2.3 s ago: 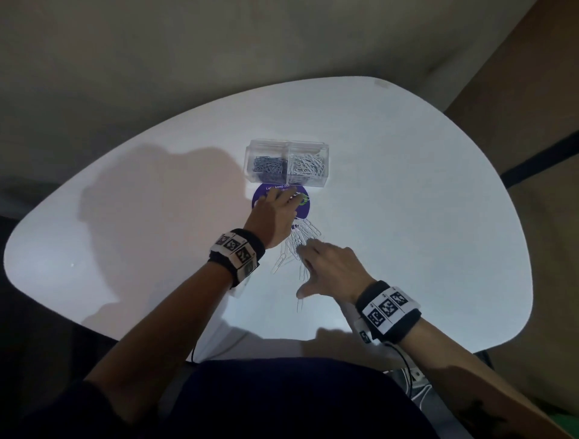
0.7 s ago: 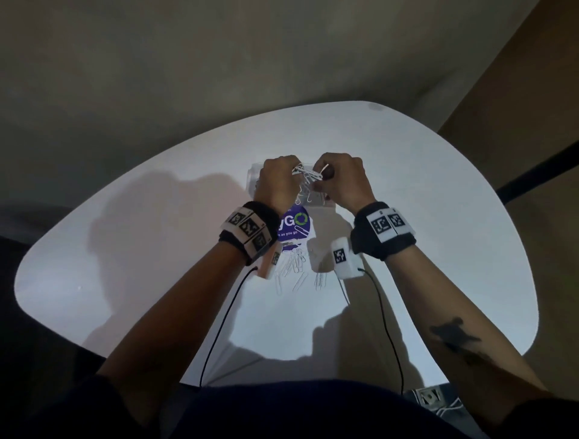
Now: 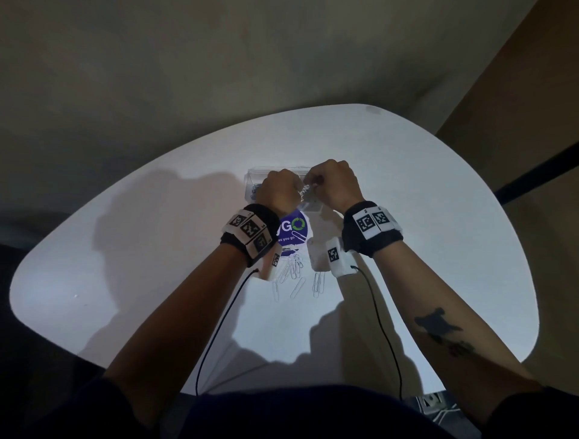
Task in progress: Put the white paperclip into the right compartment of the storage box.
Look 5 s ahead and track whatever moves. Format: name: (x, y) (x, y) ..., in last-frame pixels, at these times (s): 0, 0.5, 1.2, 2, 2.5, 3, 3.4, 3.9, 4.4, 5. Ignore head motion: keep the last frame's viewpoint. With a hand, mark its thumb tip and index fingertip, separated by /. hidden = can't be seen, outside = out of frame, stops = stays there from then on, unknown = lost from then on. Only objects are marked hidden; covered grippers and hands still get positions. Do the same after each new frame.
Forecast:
bunch of white paperclips: (295, 271) (295, 271) (292, 260) (299, 251) (305, 242) (304, 173) hidden hidden hidden hidden
left hand: (289, 189)/(301, 188) (285, 221)/(286, 230) (287, 274)/(283, 246) (291, 259)/(292, 251) (291, 253)/(293, 254) (288, 180)/(299, 182) (282, 217)/(284, 224) (287, 273)/(293, 266) (283, 272)/(279, 262) (290, 270)/(301, 261)
right hand: (317, 188)/(305, 185) (316, 202)/(310, 200) (297, 270)/(307, 236) (307, 261)/(307, 255) (309, 255)/(318, 258) (312, 185)/(321, 185) (320, 182)/(312, 170) (343, 237)/(341, 240) (357, 248)/(355, 248) (317, 275)/(320, 270)

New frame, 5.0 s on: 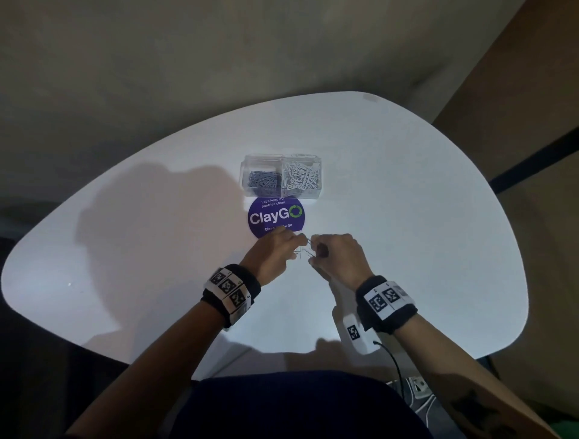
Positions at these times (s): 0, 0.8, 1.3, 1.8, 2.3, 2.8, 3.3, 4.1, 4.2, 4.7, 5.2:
small bunch of white paperclips: (304, 249) (298, 245) (299, 150) (301, 161) hidden hidden hidden hidden hidden hidden hidden
white paperclip: hidden hidden hidden hidden hidden hidden hidden (304, 146) (310, 157) (316, 166) hidden
left hand: (288, 257)/(298, 248) (282, 256)/(288, 249) (303, 162)/(302, 160) (297, 178)/(301, 167) (293, 174)/(296, 178) (289, 186)/(289, 184) (293, 184)/(290, 191) (293, 193)/(293, 197) (302, 218)/(300, 222) (305, 240)/(302, 239) (275, 194)/(277, 201)
right hand: (314, 262)/(318, 257) (309, 261)/(315, 256) (321, 201)/(322, 204) (309, 186)/(310, 174) (315, 175)/(311, 177) (308, 178)/(304, 175) (303, 161)/(304, 156) (313, 151)/(313, 148) (311, 167)/(312, 164) (321, 166)/(316, 168) (321, 181)/(316, 179)

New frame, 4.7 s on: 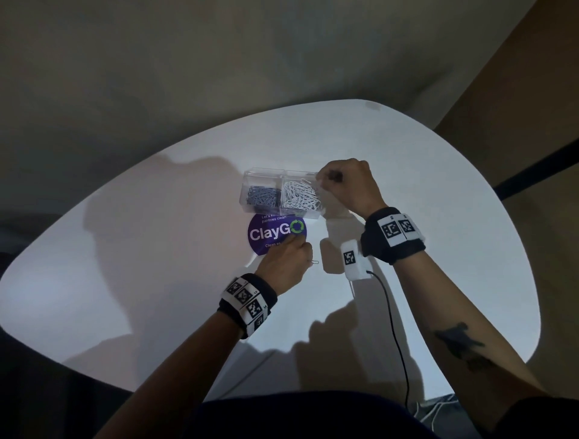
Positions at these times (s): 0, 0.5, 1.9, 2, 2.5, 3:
clear two-compartment storage box: (282, 193) (282, 193) (287, 197) (287, 200) (286, 202) (289, 224)
left hand: (307, 257)/(304, 256) (275, 211)/(277, 218) (247, 167)/(252, 181) (246, 178)/(250, 179) (268, 209)/(260, 191) (278, 236)/(260, 207)
right hand: (323, 181)/(318, 182) (323, 196)/(318, 195) (324, 158)/(324, 162) (324, 168)/(323, 170) (305, 214)/(312, 208) (314, 235)/(313, 213)

